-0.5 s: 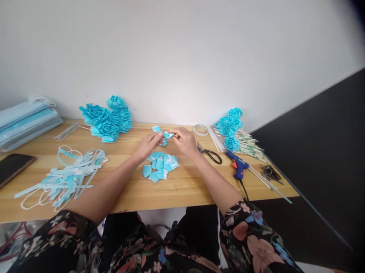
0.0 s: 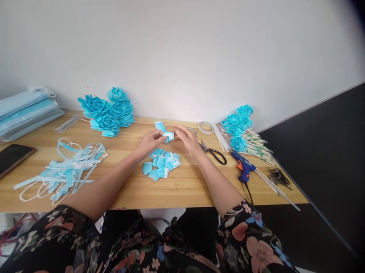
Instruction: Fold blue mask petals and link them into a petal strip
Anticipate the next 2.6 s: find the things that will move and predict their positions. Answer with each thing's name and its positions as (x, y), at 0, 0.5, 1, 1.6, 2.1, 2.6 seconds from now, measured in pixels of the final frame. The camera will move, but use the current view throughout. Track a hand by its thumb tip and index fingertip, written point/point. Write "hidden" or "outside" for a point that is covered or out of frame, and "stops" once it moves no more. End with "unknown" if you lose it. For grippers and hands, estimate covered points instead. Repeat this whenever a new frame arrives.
left hand: (169, 137)/(166, 139) (167, 132)/(165, 139) (170, 141)/(166, 143) (170, 139)/(168, 142) (168, 141)/(165, 144) (167, 140)/(161, 145)
right hand: (176, 131)/(171, 126) (169, 140)/(167, 130) (172, 137)/(169, 129) stops

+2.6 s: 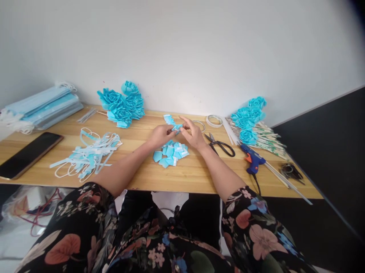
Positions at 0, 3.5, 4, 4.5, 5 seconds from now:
right hand: (181, 128)/(178, 117) (181, 130)/(174, 126) (183, 128)/(176, 124) (184, 127)/(177, 123) (186, 126)/(180, 120)

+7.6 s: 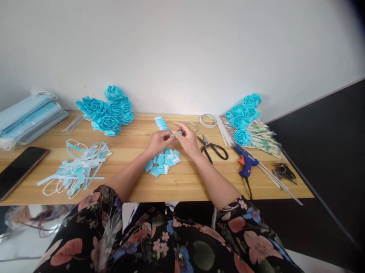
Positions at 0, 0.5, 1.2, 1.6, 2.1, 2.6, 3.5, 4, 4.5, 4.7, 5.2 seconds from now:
folded blue mask petal: (176, 134) (174, 130) (173, 131) (175, 134) (171, 127) (169, 128) (170, 129) (174, 128) (175, 131) (172, 127) (170, 129)
left hand: (176, 136)/(169, 141) (173, 132)/(169, 138) (174, 133)/(170, 138) (176, 137)/(170, 141) (171, 130)/(168, 135) (172, 131)/(168, 135) (173, 132)/(169, 135) (171, 131)/(169, 134) (173, 133)/(170, 136) (170, 130)/(167, 133) (171, 131)/(167, 135)
right hand: (173, 132)/(172, 123) (181, 124)/(177, 121) (177, 128)/(175, 122) (178, 127)/(176, 122) (174, 131)/(173, 123) (173, 132)/(171, 124) (173, 131)/(172, 123) (180, 126)/(177, 121) (182, 124)/(177, 120) (177, 127)/(176, 120) (175, 130)/(175, 123)

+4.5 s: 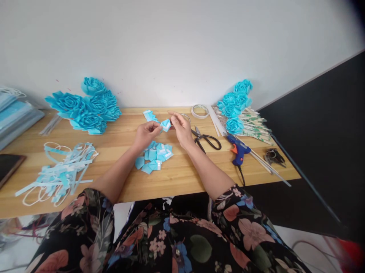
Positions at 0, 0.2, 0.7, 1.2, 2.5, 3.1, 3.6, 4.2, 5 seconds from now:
folded blue mask petal: (165, 124) (161, 120) (159, 122) (157, 122) (161, 120) (161, 121) (161, 122) (160, 124) (158, 125)
left hand: (163, 127)/(160, 131) (160, 124)/(157, 127) (161, 125)/(157, 129) (160, 125)/(157, 128) (160, 124)/(161, 123) (160, 125)/(162, 126) (160, 125)/(162, 125) (158, 125)/(159, 127) (160, 123)/(157, 127)
right hand: (172, 116)/(167, 113) (167, 120)/(166, 113) (165, 123)/(164, 116) (162, 126)/(159, 125) (162, 126)/(163, 128) (162, 125)/(162, 124) (163, 126)/(162, 127) stops

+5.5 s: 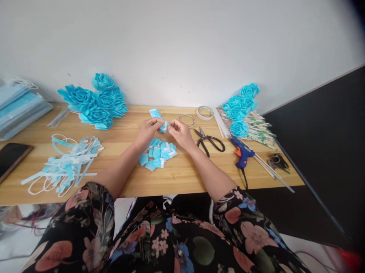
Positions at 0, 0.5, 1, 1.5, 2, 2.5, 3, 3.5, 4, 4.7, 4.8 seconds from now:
folded blue mask petal: (164, 126) (164, 126) (164, 124) (165, 120) (168, 117) (169, 118) (169, 120) (169, 119) (172, 113) (164, 120) (163, 120)
left hand: (165, 122)/(163, 127) (164, 119)/(162, 128) (168, 123)/(164, 123) (161, 117)/(158, 113) (166, 123)/(166, 123) (165, 123)/(167, 125) (163, 123)/(165, 127) (164, 123)/(164, 127) (145, 109)/(145, 112) (75, 143)/(81, 146) (78, 136)/(87, 136)
right hand: (167, 127)/(168, 129) (169, 124)/(169, 126) (170, 121)/(169, 124) (168, 125)/(169, 127) (169, 124)/(170, 126) (168, 125)/(169, 126) (168, 125)/(169, 127) (168, 126)/(169, 127) (177, 119)/(176, 120) (169, 125)/(169, 127) (168, 126)/(168, 128)

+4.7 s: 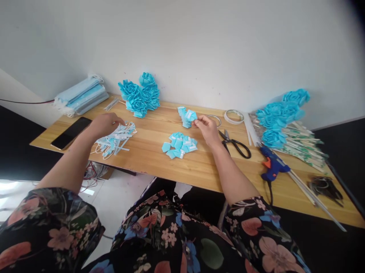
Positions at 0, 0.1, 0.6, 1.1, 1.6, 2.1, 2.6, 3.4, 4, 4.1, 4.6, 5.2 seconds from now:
folded blue mask petal: (191, 116) (190, 116) (187, 122) (195, 112) (195, 112) (194, 114) stops
left hand: (119, 124)/(122, 127) (123, 118)/(128, 119) (186, 118)/(184, 123) (194, 112)/(189, 117) (191, 117)/(192, 119) (189, 119)/(191, 118) (188, 120)/(190, 122) (188, 120)/(190, 124) (189, 120)/(190, 123) (189, 119)/(189, 124) (187, 120)/(189, 124) (186, 116)/(185, 120)

